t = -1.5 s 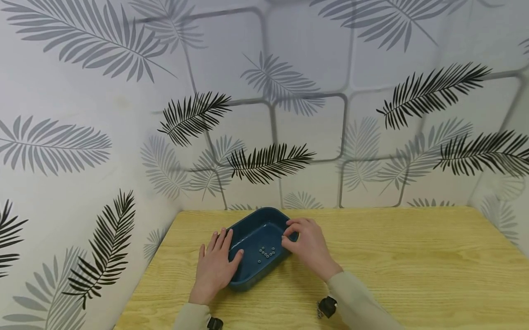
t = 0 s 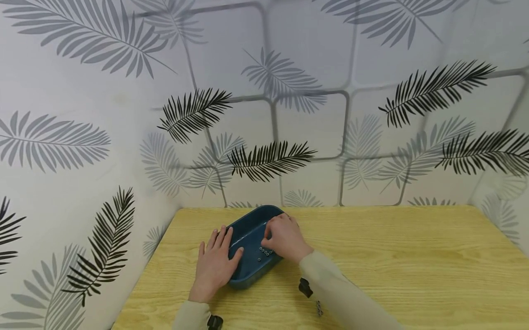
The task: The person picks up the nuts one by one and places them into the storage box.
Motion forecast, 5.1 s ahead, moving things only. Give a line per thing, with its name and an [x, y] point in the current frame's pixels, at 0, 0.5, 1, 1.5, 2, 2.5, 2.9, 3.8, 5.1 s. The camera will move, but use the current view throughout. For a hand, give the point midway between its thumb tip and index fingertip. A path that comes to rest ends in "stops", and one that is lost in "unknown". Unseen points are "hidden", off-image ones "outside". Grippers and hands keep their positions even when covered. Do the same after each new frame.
right hand: [266, 236] [265, 242] [266, 238] [270, 239] [278, 241] [291, 249] [299, 255] [316, 275] [319, 294]

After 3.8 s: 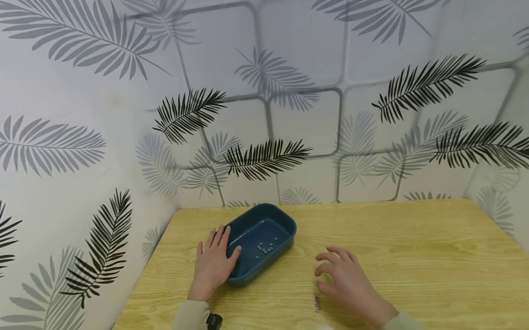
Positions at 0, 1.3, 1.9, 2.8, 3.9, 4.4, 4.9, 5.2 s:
small silver nut: [317, 298] [317, 298] [315, 295] [314, 294] [314, 283] [306, 267] [297, 254] [291, 249]
right hand: [313, 271] [316, 290] [314, 288] [313, 286] [314, 273] [306, 260] [297, 248] [291, 244]

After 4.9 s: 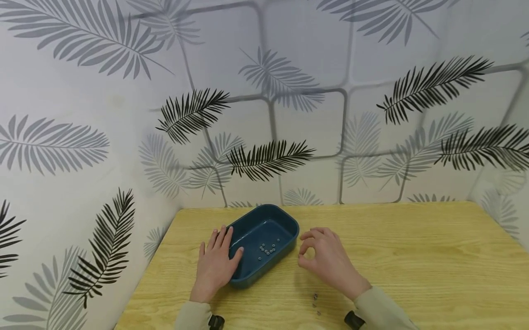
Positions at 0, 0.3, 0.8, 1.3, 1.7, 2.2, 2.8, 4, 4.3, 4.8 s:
small silver nut: [300, 256] [294, 250] [288, 242] [279, 236] [274, 235] [267, 238] [265, 243] hidden hidden hidden
right hand: [300, 250] [294, 246] [288, 238] [280, 232] [275, 232] [269, 235] [265, 240] [272, 239] [276, 241] [285, 247]

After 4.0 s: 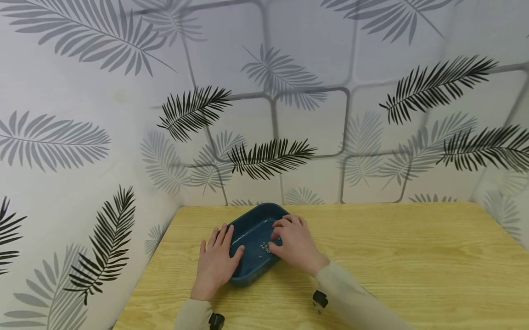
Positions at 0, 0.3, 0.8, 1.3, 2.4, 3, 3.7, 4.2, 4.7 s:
right hand: [272, 238] [277, 240] [286, 246] [296, 254] [311, 270] [315, 281] [312, 283] [314, 283] [313, 274]

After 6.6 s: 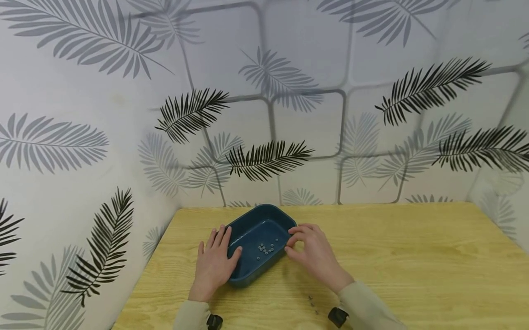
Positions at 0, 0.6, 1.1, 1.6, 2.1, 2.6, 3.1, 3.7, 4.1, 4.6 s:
small silver nut: [287, 247] [280, 238] [275, 235] [269, 236] [266, 237] [264, 240] hidden hidden hidden hidden
right hand: [287, 243] [280, 234] [275, 231] [270, 232] [266, 234] [265, 236] [263, 236] [265, 237] [271, 240] [279, 249]

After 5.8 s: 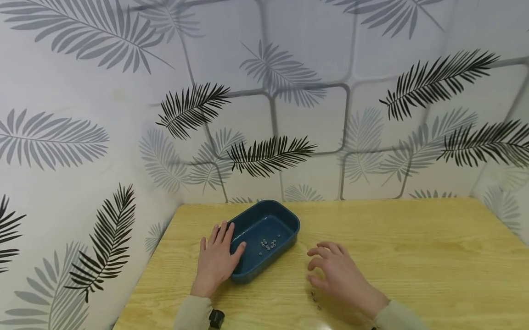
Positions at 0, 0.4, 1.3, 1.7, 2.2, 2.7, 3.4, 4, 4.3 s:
small silver nut: [319, 307] [319, 307] [319, 307] [318, 302] [318, 301] [318, 296] [313, 272] [302, 255] [297, 247]
right hand: [307, 266] [311, 278] [313, 285] [314, 293] [314, 292] [317, 285] [311, 265] [301, 250] [297, 242]

